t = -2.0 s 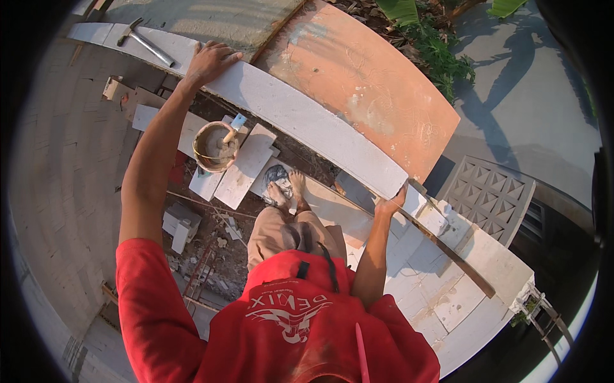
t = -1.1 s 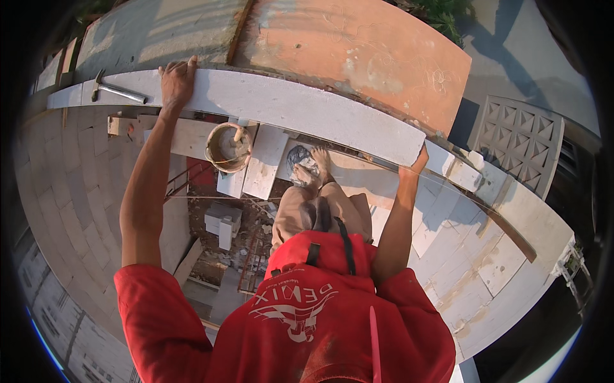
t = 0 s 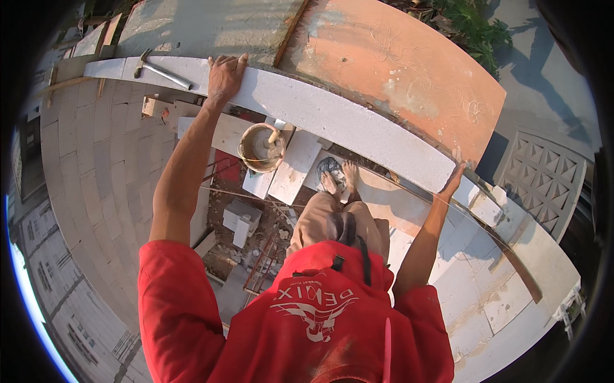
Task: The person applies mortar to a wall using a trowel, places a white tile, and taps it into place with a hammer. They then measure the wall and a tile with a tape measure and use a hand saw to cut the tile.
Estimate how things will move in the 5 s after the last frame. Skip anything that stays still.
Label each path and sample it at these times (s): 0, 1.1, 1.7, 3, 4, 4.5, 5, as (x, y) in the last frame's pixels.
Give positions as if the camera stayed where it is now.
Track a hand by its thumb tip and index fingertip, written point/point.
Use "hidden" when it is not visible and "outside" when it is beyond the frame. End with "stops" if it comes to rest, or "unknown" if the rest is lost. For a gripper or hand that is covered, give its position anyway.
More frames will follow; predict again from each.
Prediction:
steel claw hammer: (159, 71) (151, 71) (197, 70) (430, 216) (428, 231) (425, 221) (428, 220)
left hand: (248, 58)/(243, 64) (312, 68)/(305, 73) (302, 69)/(298, 73) (291, 67)/(280, 65) (395, 109)/(383, 95) (405, 136)/(388, 115) (405, 136)/(387, 118)
right hand: (461, 166)/(455, 153) (173, 73)/(181, 54) (240, 120)/(262, 112) (426, 228)/(423, 227) (423, 236)/(417, 236) (428, 228)/(417, 235) (424, 226)/(414, 236)

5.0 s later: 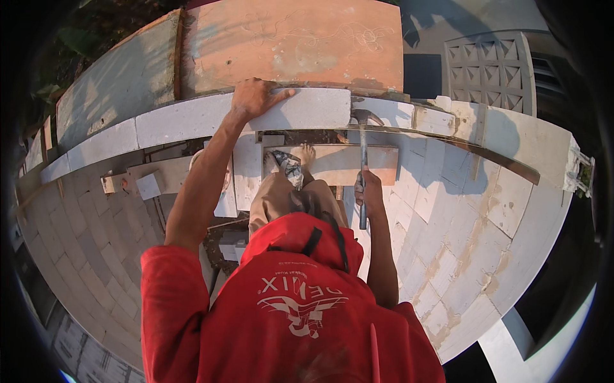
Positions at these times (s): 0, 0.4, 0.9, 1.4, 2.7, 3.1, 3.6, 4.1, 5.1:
steel claw hammer: (364, 158) (367, 160) (337, 184) (302, 145) (285, 172) (282, 163) (267, 149) (264, 146) (229, 149)
left hand: (294, 95)/(277, 89) (294, 93)/(275, 89) (297, 93)/(280, 81) (298, 93)/(279, 83) (296, 93)/(280, 82) (280, 87)/(267, 79) (239, 85)/(228, 89) (241, 83)/(231, 85) (207, 87)/(200, 96)
right hand: (366, 166)/(362, 180) (368, 170)/(360, 181) (349, 195)/(354, 186) (315, 155)/(316, 148) (297, 170)/(298, 165) (294, 167)/(296, 164) (278, 160)/(282, 157) (277, 155)/(277, 145) (242, 154)/(241, 145)

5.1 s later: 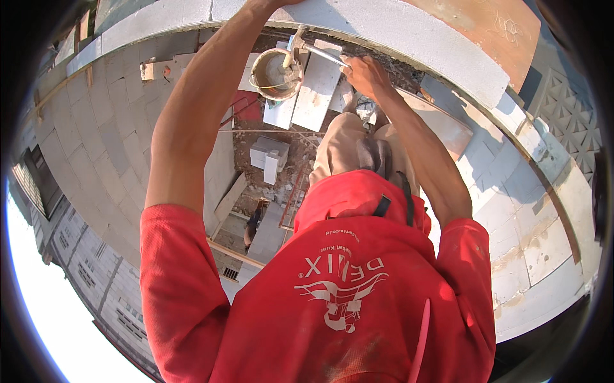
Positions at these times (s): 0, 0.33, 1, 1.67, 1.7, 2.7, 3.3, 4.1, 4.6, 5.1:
steel claw hammer: (328, 56) (303, 81) (311, 62) (420, 129) (423, 126) (480, 126) (478, 123) (478, 154) (474, 109) (460, 95)
left hand: outside outside outside (442, 19)/(420, 5) (441, 20)/(417, 8) (432, 23)/(401, 6) (430, 21)/(399, 7) (425, 10)/(402, 4) (426, 10)/(406, 3) (430, 10)/(409, 5)
right hand: (345, 68)/(345, 58) (320, 88)/(320, 82) (331, 75)/(331, 66) (434, 142)/(436, 134) (436, 137)/(439, 130) (478, 131)/(468, 138) (478, 132)/(466, 141) (475, 202)/(475, 196) (471, 141)/(472, 145) (461, 132)/(464, 134)

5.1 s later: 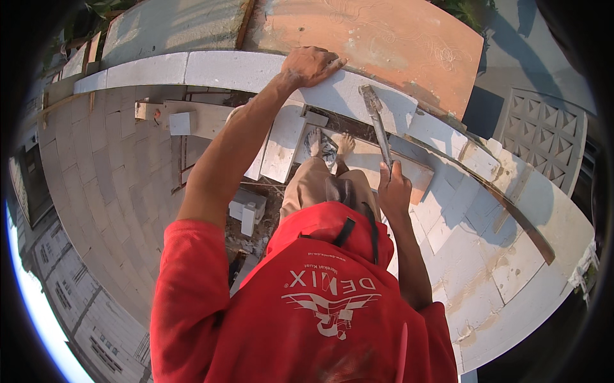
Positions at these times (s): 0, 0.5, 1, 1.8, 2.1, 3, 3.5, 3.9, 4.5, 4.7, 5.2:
steel claw hammer: (380, 132) (374, 123) (309, 88) (236, 67) (272, 114) (375, 211) (411, 188) (401, 165) (302, 75) (302, 76) (315, 81)
left hand: (344, 61)/(333, 61) (275, 39)/(268, 42) (277, 38)/(274, 41) (282, 41)/(278, 42) (281, 38)/(278, 41) (307, 39)/(301, 35) (308, 36)/(299, 31) (251, 117)/(245, 115) (313, 212)/(313, 210) (311, 203)/(310, 202) (321, 181)/(318, 175)
right hand: (382, 165)/(390, 167) (381, 163)/(388, 172) (329, 124)/(340, 127) (271, 101)/(293, 113) (293, 156)/(310, 163) (375, 222)/(363, 232) (416, 186)/(405, 196) (422, 168)/(426, 175) (344, 75)/(342, 64) (359, 79)/(353, 61) (373, 152)/(371, 140)

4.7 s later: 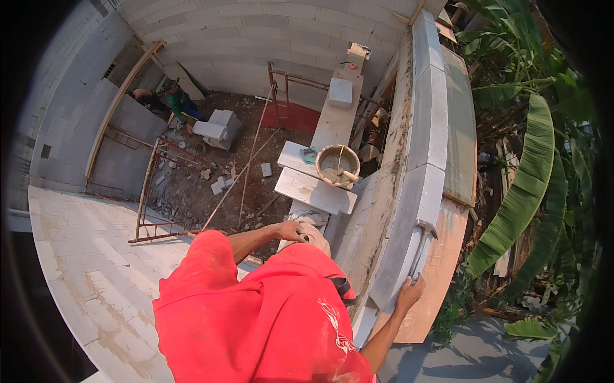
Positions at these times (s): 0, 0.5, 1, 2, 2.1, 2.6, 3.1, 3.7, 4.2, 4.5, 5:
mortar bucket with trowel: (338, 166) (338, 166) (338, 166) (338, 166) (338, 166) (338, 166) (338, 166) (337, 166) (341, 172) (330, 210) (313, 277)
left hand: (302, 243)/(298, 239) (325, 252)/(326, 248) (325, 254)/(327, 250) (325, 257)/(326, 254) (329, 258)/(329, 256) (299, 244)/(295, 244) (306, 206)/(305, 206) (337, 157)/(331, 157) (340, 176)/(337, 177) (337, 227)/(335, 229) (314, 234)/(312, 238)
right hand: (409, 279)/(419, 275) (371, 296)/(375, 292) (365, 307)/(369, 305) (340, 319)/(341, 318) (335, 320)/(336, 319) (309, 321)/(305, 321) (320, 308)/(315, 314) (298, 292)/(294, 293) (323, 240)/(319, 245) (341, 231)/(332, 233) (317, 283)/(305, 286)

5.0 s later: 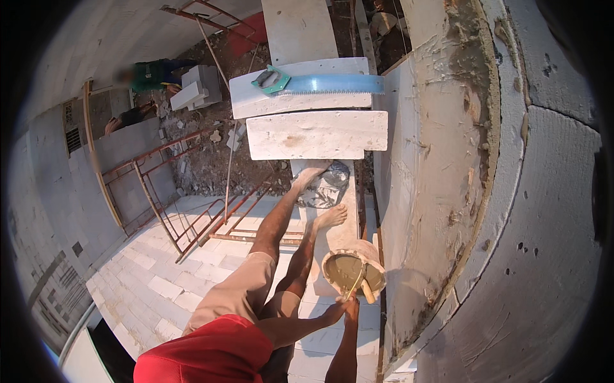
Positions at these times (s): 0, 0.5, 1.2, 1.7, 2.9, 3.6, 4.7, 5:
blue hand saw with teal handle: (317, 84) (317, 84) (322, 82) (313, 95) (329, 169) stops
left hand: (331, 218)/(334, 218) (349, 301)/(344, 297) (294, 87)/(296, 71) (301, 99)/(300, 90) (310, 174)/(310, 162) (212, 288)/(216, 281) (299, 333)/(301, 326) (282, 323)/(286, 316)
right hand: (357, 288)/(342, 293) (344, 300)/(332, 307) (336, 295)/(326, 298) (338, 294)/(327, 297) (339, 293)/(331, 293) (309, 332)/(308, 332) (344, 338)/(340, 339) (372, 333)/(368, 332)

